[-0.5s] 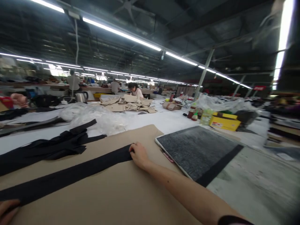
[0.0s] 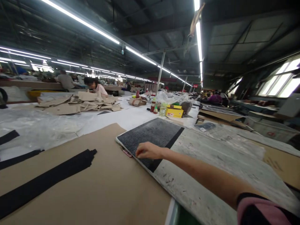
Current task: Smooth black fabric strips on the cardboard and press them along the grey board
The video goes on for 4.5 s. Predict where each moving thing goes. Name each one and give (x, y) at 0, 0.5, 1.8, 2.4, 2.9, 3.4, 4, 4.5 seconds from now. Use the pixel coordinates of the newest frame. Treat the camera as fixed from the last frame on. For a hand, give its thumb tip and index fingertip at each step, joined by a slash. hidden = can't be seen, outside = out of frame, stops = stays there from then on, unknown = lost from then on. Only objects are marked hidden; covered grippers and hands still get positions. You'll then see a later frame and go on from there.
black fabric strip: (171, 143) (171, 143) (171, 143) (171, 143) (171, 143) (165, 148) (230, 96) (126, 171)
right hand: (137, 158)/(135, 158) (158, 169)/(154, 166) (154, 166)/(154, 167) (162, 165)/(159, 161) (155, 167)/(155, 167) (182, 133)/(180, 135) (272, 68)/(272, 69) (133, 162)/(119, 163)

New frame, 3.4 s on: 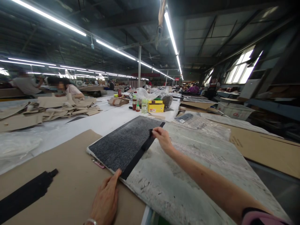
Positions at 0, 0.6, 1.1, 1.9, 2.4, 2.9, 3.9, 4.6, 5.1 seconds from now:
black fabric strip: (143, 149) (191, 88) (75, 199) outside hidden outside outside outside hidden
left hand: (113, 187)/(119, 171) (112, 191)/(125, 175) outside/(48, 218) unknown
right hand: (154, 131)/(153, 133) (217, 56)/(218, 56) (37, 209)/(12, 218) unknown

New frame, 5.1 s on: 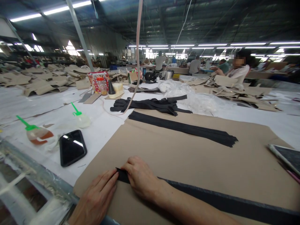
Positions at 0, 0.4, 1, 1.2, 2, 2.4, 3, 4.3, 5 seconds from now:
black fabric strip: (202, 195) (199, 194) (196, 192) (198, 191) (203, 193) (205, 194) (203, 193) (208, 198) (196, 201)
left hand: (112, 187)/(121, 173) (111, 187)/(120, 173) (110, 186)/(117, 172) (110, 184)/(119, 172) (114, 177)/(125, 167) (114, 177)/(127, 170) (111, 178)/(131, 172) (151, 190)/(165, 179) (158, 196)/(175, 187)
right hand: (128, 173)/(121, 173) (126, 175)/(123, 175) (127, 177)/(117, 169) (128, 174)/(121, 169) (136, 179)/(134, 177) (137, 180)/(137, 178) (148, 184)/(145, 181) (181, 195)/(180, 196) (207, 206)/(205, 206)

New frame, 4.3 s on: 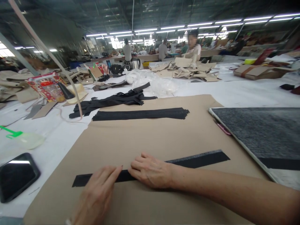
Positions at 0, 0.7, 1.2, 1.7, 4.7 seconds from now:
black fabric strip: (157, 167) (150, 173) (150, 173) (158, 171) (199, 170)
left hand: (106, 183)/(120, 168) (119, 184)/(133, 170) (116, 182)/(135, 170) (137, 179)/(153, 166) unknown
right hand: (134, 175)/(136, 176) (155, 174)/(156, 174) (173, 172)/(172, 172) (185, 171)/(183, 172) (241, 170)/(229, 165)

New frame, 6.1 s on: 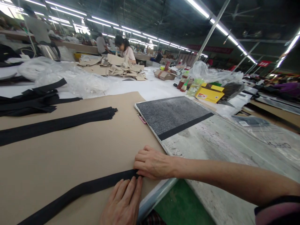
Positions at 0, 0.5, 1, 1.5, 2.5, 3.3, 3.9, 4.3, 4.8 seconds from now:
black fabric strip: (77, 191) (84, 188) (83, 194) (79, 196) (75, 198) outside outside outside outside
left hand: (132, 196)/(141, 180) (130, 197)/(141, 183) (125, 198)/(135, 181) (118, 199)/(123, 182) (115, 202)/(123, 184) unknown
right hand: (137, 175)/(139, 171) (139, 160)/(140, 162) (139, 154)/(137, 159) (144, 152)/(139, 152) (134, 162)/(137, 163) (122, 186)/(123, 185) (94, 205)/(95, 206) (100, 206)/(103, 204) (110, 204)/(111, 202)

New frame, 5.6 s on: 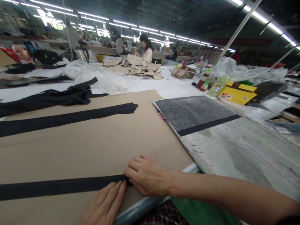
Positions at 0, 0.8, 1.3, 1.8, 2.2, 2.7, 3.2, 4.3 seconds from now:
black fabric strip: (68, 186) (39, 188) (41, 188) (44, 186) (44, 188) (32, 188) (38, 190) (63, 185)
left hand: (115, 206)/(125, 188) (111, 204)/(124, 187) (111, 203)/(125, 186) (113, 206)/(124, 189) (111, 202)/(124, 186) (114, 203)/(124, 191) (108, 202)/(123, 186) (88, 190)/(107, 174)
right hand: (131, 182)/(132, 178) (120, 181)/(123, 176) (120, 165)/(123, 169) (111, 177)/(114, 176) (110, 169)/(111, 170) (105, 172)/(108, 171) (118, 178)/(114, 171) (131, 174)/(129, 174)

